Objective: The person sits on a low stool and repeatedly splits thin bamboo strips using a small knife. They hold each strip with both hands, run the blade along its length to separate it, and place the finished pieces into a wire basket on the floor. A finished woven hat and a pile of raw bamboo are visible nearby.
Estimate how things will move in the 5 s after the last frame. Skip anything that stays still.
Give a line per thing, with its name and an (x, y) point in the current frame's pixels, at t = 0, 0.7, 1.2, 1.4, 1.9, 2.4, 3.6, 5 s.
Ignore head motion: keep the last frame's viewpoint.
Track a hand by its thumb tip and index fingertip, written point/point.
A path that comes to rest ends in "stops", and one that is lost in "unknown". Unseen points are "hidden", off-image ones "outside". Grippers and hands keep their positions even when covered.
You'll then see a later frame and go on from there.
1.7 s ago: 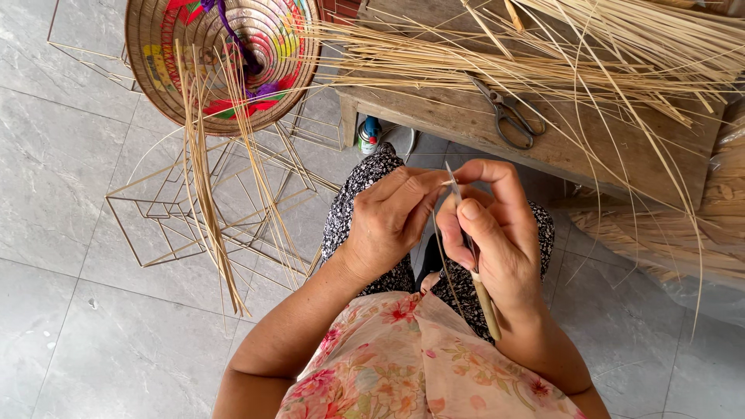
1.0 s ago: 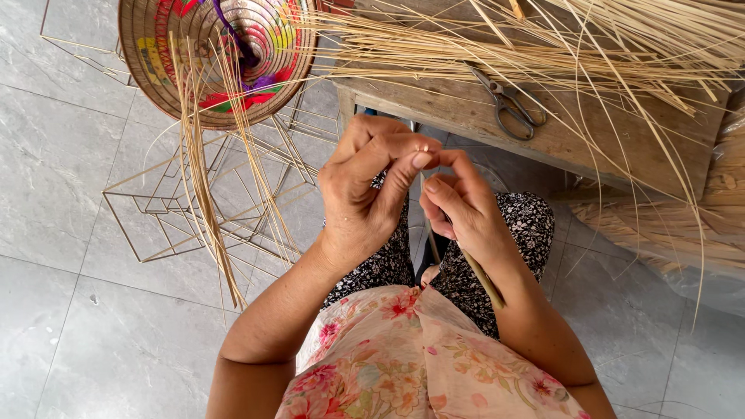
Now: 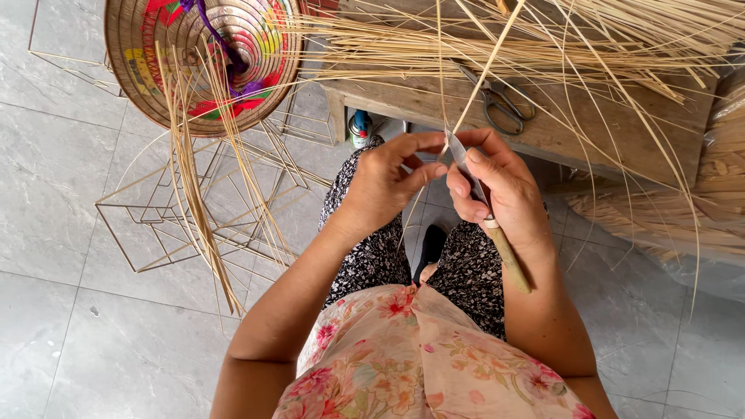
small knife with wooden handle: (487, 215) (461, 254) (591, 295) (652, 331) (507, 277) (505, 272) (490, 271) (473, 259)
thin bamboo strip: (447, 145) (423, 154) (489, 207) (571, 280) (466, 238) (467, 228) (462, 217) (442, 180)
left hand: (443, 168)/(440, 137) (402, 53)/(404, 44) (435, 141)/(433, 152) (487, 234)/(469, 243) (487, 214)/(496, 196) (480, 208)/(482, 192) (467, 200)/(473, 185) (394, 81)/(389, 92)
right hand: (477, 150)/(456, 144) (431, 226)/(423, 229) (595, 285)/(580, 266) (649, 292)/(625, 287) (481, 235)/(471, 228) (506, 236)/(493, 189) (491, 221)/(481, 193) (449, 206)/(446, 199)

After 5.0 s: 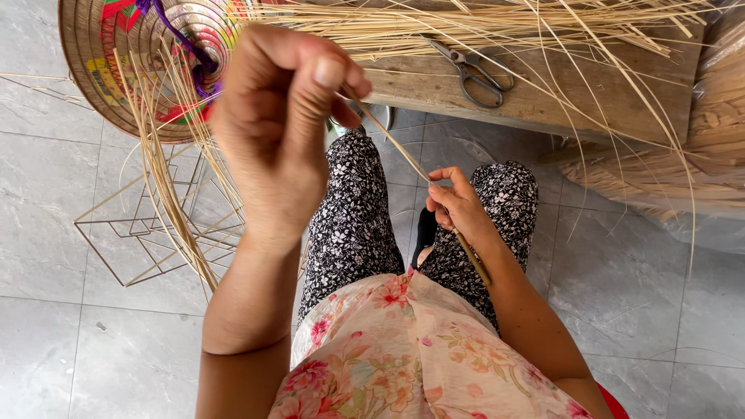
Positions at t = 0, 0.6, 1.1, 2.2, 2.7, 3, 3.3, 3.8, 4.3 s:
small knife with wooden handle: (461, 239) (475, 249) (436, 224) (422, 215) (398, 226) (403, 225) (421, 223) (416, 228) (420, 214)
thin bamboo strip: (413, 163) (337, 145) (408, 193) (151, 129) (202, 162) (216, 167) (167, 179) (184, 214) hidden
left hand: (322, 65)/(324, 78) (181, 137)/(188, 124) (391, 373)/(402, 346) (135, 88)/(149, 77) (199, 155)/(197, 157) (220, 157)/(211, 163) (178, 183)/(167, 178) (165, 211)/(168, 217) (115, 235)/(99, 210)
right hand: (432, 188)/(429, 181) (457, 194)/(445, 197) (414, 183)/(407, 200) (393, 184)/(380, 188) (371, 206)/(361, 210) (377, 203)/(367, 208) (404, 200)/(391, 204) (401, 215)/(388, 220) (402, 202)/(390, 202)

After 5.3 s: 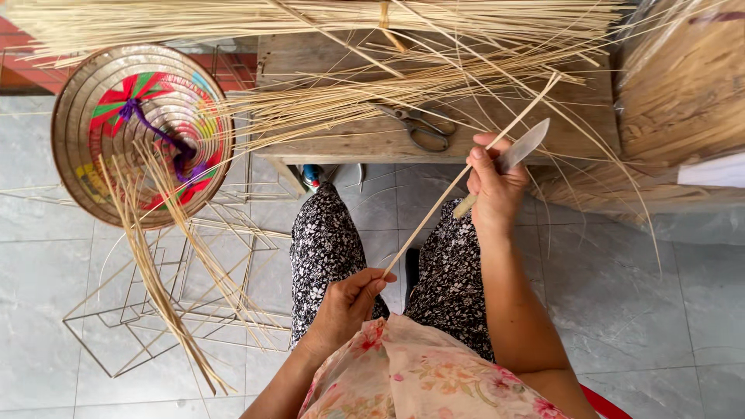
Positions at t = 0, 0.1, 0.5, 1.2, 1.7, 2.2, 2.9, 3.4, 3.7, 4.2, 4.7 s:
small knife with wooden handle: (503, 166) (504, 165) (554, 167) (641, 193) (419, 255) (411, 252) (383, 270) (384, 271) (386, 266) (390, 265) (399, 277)
long bamboo strip: (454, 186) (454, 188) (458, 209) (508, 212) (320, 272) (345, 229) (349, 236) (326, 234) (329, 238) (361, 243) (359, 238)
left hand: (382, 282)/(391, 278) (377, 287)/(388, 280) (365, 290)/(379, 290) (331, 256)/(340, 249) (236, 238)/(248, 225) (355, 231)/(362, 199) (360, 236)/(353, 227) (361, 233)/(357, 228) (366, 234)/(364, 228) (367, 240)/(367, 226) (353, 237)/(342, 209)
right hand: (476, 150)/(481, 140) (479, 147)/(485, 135) (526, 149)/(528, 139) (701, 157)/(686, 155) (407, 233)/(398, 240) (417, 237)/(392, 207) (380, 244)/(361, 219) (382, 245)/(367, 224) (386, 236)/(372, 224) (383, 236)/(370, 226) (378, 235)/(369, 230)

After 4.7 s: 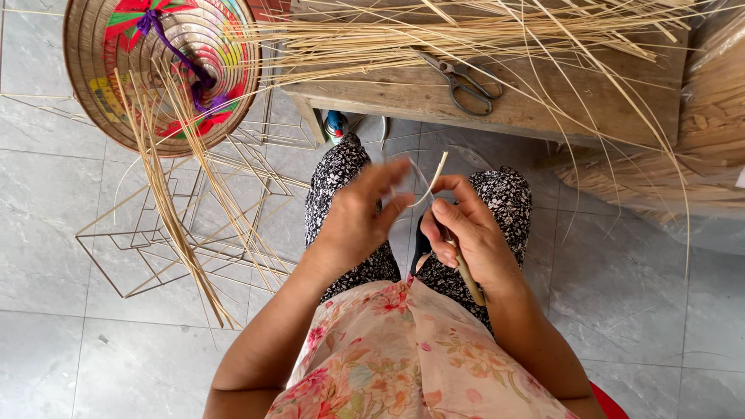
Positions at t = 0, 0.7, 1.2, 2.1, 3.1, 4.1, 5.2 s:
small knife with wooden handle: (454, 248) (442, 245) (448, 248) (482, 201) (504, 200) (452, 234) (466, 244)
long bamboo strip: (419, 200) (404, 166) (352, 118) (441, 207) (471, 195) (411, 226) (418, 191)
left hand: (413, 197)/(407, 166) (399, 85)/(422, 99) outside/(288, 34) (316, 124)/(330, 101) (257, 281)/(270, 263) (385, 184)/(396, 162) (445, 211)/(454, 192)
right hand: (441, 200)/(428, 194) (413, 201)/(410, 195) (429, 207)/(430, 206) (439, 198)/(446, 201) (468, 190)/(476, 202) (418, 235)/(422, 225) (471, 236)/(456, 193)

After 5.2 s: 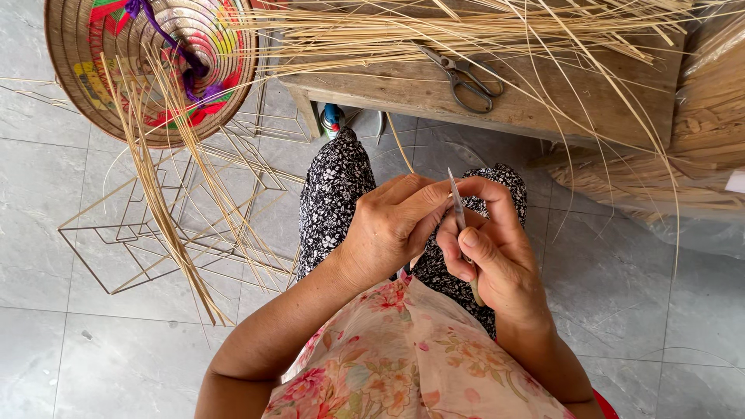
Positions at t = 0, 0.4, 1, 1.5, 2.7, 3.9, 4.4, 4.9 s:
small knife with wooden handle: (466, 239) (465, 237) (465, 232) (468, 247) (451, 252) (527, 186) (511, 191) (497, 197)
long bamboo strip: (419, 184) (420, 186) (431, 205) (441, 195) (378, 130) (501, 185) (488, 182) (474, 188)
left hand: (446, 205)/(456, 186) (442, 212)/(457, 182) (447, 204)/(442, 201) (430, 184)/(426, 158) (317, 19)/(342, 39) (32, 162)/(49, 97) (232, 232)/(238, 217) (263, 262)/(274, 241)
right hand: (471, 230)/(457, 188) (472, 222)/(458, 195) (466, 213)/(456, 188) (459, 206)/(449, 189) (427, 214)/(426, 209) (501, 170)/(501, 162) (485, 175)/(485, 168) (470, 182)/(469, 173)

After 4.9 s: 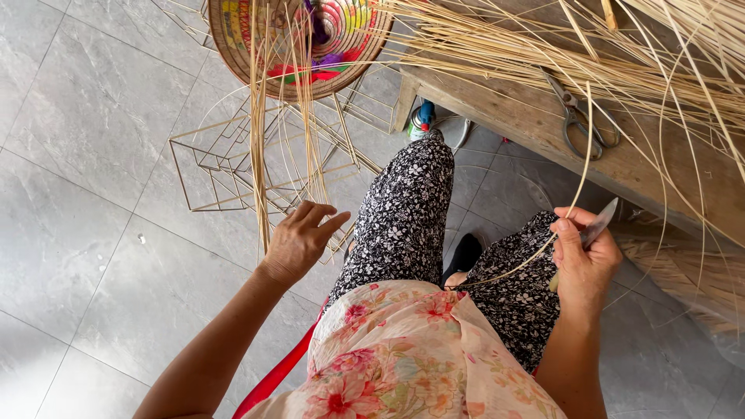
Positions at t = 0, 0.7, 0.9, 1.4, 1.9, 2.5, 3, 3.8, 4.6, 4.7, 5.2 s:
small knife with wooden handle: (584, 242) (524, 253) (580, 253) (577, 288) (572, 298) (579, 293) (568, 283) (578, 280) (571, 274) (562, 270) (549, 255)
long bamboo strip: (562, 226) (503, 230) (534, 226) (560, 233) (560, 242) (558, 239) (552, 242) (561, 231) (559, 228) (556, 225) (548, 208)
left hand: (329, 228)/(346, 212) (494, 180)/(509, 170) (532, 207)/(552, 194) (569, 236)/(592, 222) (555, 239)/(601, 222) (556, 238)/(610, 223) (559, 234)/(602, 217) (560, 234)/(581, 216) (555, 226)/(552, 217) (555, 222)/(552, 214) (550, 214)/(547, 204)
right hand: (560, 219)/(562, 209) (500, 236)/(500, 231) (592, 248)/(559, 214) (593, 283)/(576, 230) (585, 287)/(571, 240) (593, 286)/(575, 240) (574, 285)/(570, 243) (602, 264)/(578, 228) (598, 260)/(579, 222) (579, 259)/(569, 222) (549, 233)/(550, 203)

